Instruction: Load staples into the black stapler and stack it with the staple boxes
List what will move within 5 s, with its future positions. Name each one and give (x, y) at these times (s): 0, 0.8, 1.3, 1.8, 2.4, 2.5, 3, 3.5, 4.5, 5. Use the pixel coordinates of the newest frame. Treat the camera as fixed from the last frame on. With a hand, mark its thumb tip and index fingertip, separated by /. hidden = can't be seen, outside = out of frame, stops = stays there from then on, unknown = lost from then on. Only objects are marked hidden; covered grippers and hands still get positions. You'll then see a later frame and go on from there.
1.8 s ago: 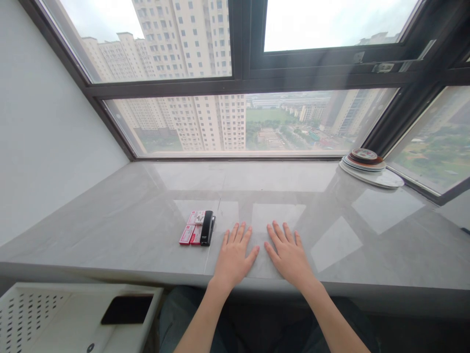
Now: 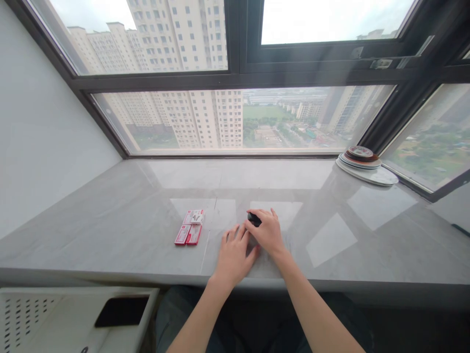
black stapler: (254, 220) (270, 219) (270, 219) (270, 219) (270, 219) (270, 219) (271, 220) (274, 236) (274, 234) (265, 230)
red and white staple box: (194, 234) (210, 238) (261, 243) (261, 242) (269, 243) (269, 243) (268, 247) (273, 252) stops
left hand: (257, 246)/(257, 228) (212, 248)/(207, 235) (260, 251)/(261, 227) (256, 249)/(257, 226) (254, 243)/(253, 227) (253, 240)/(254, 231) (250, 228)/(247, 218) (256, 246)/(255, 238) (256, 244)/(256, 236) (250, 240)/(253, 232)
right hand: (251, 219)/(249, 212) (292, 244)/(286, 239) (268, 238)/(271, 247) (270, 238)/(270, 241) (281, 243)/(278, 236) (279, 248)/(276, 238) (265, 249)/(263, 248) (261, 237)/(256, 237) (286, 226)/(282, 221) (270, 234)/(270, 230)

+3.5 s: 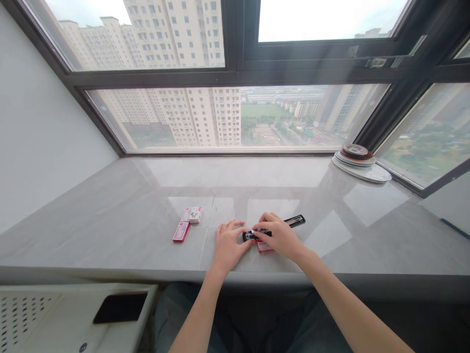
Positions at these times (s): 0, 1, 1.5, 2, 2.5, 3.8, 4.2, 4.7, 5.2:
black stapler: (270, 230) (270, 229) (261, 226) (270, 230) (270, 231) (264, 231) stops
red and white staple box: (264, 246) (264, 246) (264, 246) (264, 246) (264, 246) (257, 240) stops
red and white staple box: (181, 230) (181, 230) (181, 230) (181, 230) (181, 230) (181, 230) (184, 231) (242, 234) (255, 239)
left hand: (253, 241)/(252, 233) (253, 239)/(253, 231) (246, 235)/(250, 228) (258, 238)/(259, 231) (258, 238)/(258, 231) (263, 254)/(261, 228) (192, 232)/(181, 224) (246, 247)/(244, 227) (242, 228)/(242, 211)
right hand: (257, 232)/(253, 232) (281, 220)/(278, 217) (267, 229)/(267, 226) (281, 227)/(276, 220) (284, 225)/(278, 218) (266, 230)/(264, 221) (269, 229)/(269, 221) (267, 231)/(265, 226) (268, 230)/(265, 229)

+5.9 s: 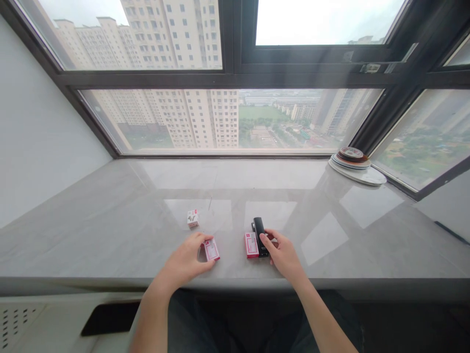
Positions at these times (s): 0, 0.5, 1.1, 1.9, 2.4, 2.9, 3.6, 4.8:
black stapler: (260, 236) (261, 237) (261, 239) (254, 233) (321, 222) (341, 222) stops
red and white staple box: (253, 256) (253, 257) (254, 258) hidden hidden (336, 237) stops
red and white staple box: (251, 245) (252, 249) (252, 253) hidden hidden (336, 233) stops
red and white staple box: (211, 249) (253, 246) (252, 244) (245, 238) (316, 227) (336, 227) stops
small white patterned box: (192, 218) (192, 218) (192, 216) (241, 220) (308, 211) (324, 211) stops
left hand: (212, 257)/(216, 238) (258, 263)/(257, 236) (199, 214)/(193, 214) (241, 221)/(237, 216) (305, 211)/(287, 201) (320, 212)/(301, 202) (239, 240)/(239, 223) (241, 240)/(240, 222)
right hand: (264, 236)/(261, 234) (264, 237)/(261, 236) (256, 263)/(261, 234) (251, 258)/(248, 235) (318, 243)/(314, 232) (346, 239)/(348, 218) (276, 244)/(275, 226) unknown

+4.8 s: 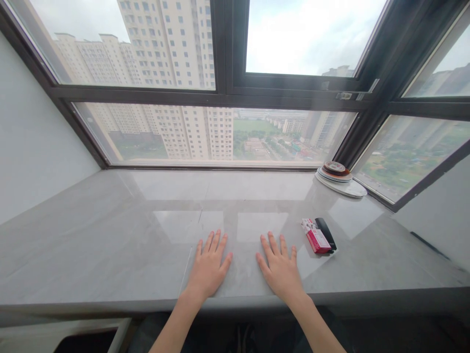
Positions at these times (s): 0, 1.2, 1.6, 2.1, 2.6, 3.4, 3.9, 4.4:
black stapler: (326, 234) (326, 234) (326, 234) (326, 234) (327, 235) (245, 234) (266, 246) (264, 245)
red and white staple box: (319, 245) (319, 245) (319, 245) (319, 245) (319, 245) (238, 236) (190, 231) (188, 229)
red and white staple box: (319, 239) (319, 239) (319, 239) (319, 239) (319, 239) (228, 238) (188, 227) (175, 251)
small white patterned box: (308, 225) (308, 225) (308, 225) (308, 225) (308, 225) (231, 225) stops

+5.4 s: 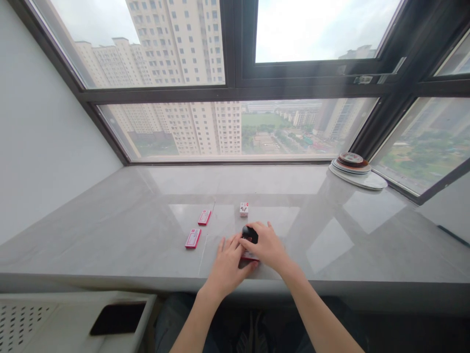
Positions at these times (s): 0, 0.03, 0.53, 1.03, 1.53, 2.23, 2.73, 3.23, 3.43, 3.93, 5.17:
black stapler: (250, 235) (248, 234) (262, 233) (263, 233) (264, 231) (265, 232) (262, 233) (264, 233) (262, 233) (245, 230) (269, 237)
red and white staple box: (250, 260) (249, 259) (248, 252) (252, 254) (248, 253) (241, 252) (258, 251) (256, 251) (256, 251) (253, 251) hidden
left hand: (255, 264)/(255, 241) (254, 264)/(254, 241) (240, 259)/(243, 248) (241, 261)/(242, 251) (243, 260)/(245, 247) (242, 259)/(241, 246) (236, 250)/(235, 249) (246, 247)/(247, 238) (248, 246)/(248, 238) (259, 256)/(256, 247) (249, 220)/(244, 205)
right hand: (246, 237)/(245, 230) (244, 236)/(244, 230) (294, 228)/(286, 232) (263, 248)/(268, 256) (249, 235)/(247, 238) (242, 247)/(243, 247) (272, 246)/(276, 254) (281, 236)/(286, 233) (271, 226)/(271, 223) (246, 233)/(249, 230) (268, 231)/(265, 235)

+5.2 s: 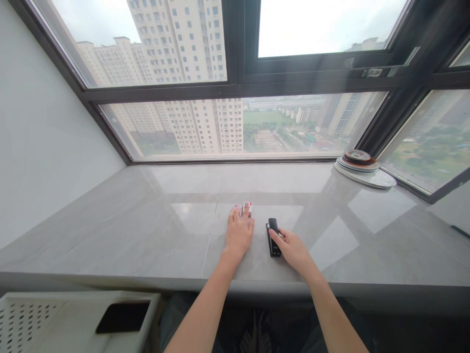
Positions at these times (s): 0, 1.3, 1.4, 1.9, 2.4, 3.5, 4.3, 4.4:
black stapler: (273, 237) (208, 228) (204, 227) stops
small white patterned box: (248, 209) (196, 218) stops
left hand: (253, 220)/(248, 204) (192, 228)/(199, 218) (193, 228)/(200, 218) (189, 229)/(194, 220) (257, 247)/(255, 228) unknown

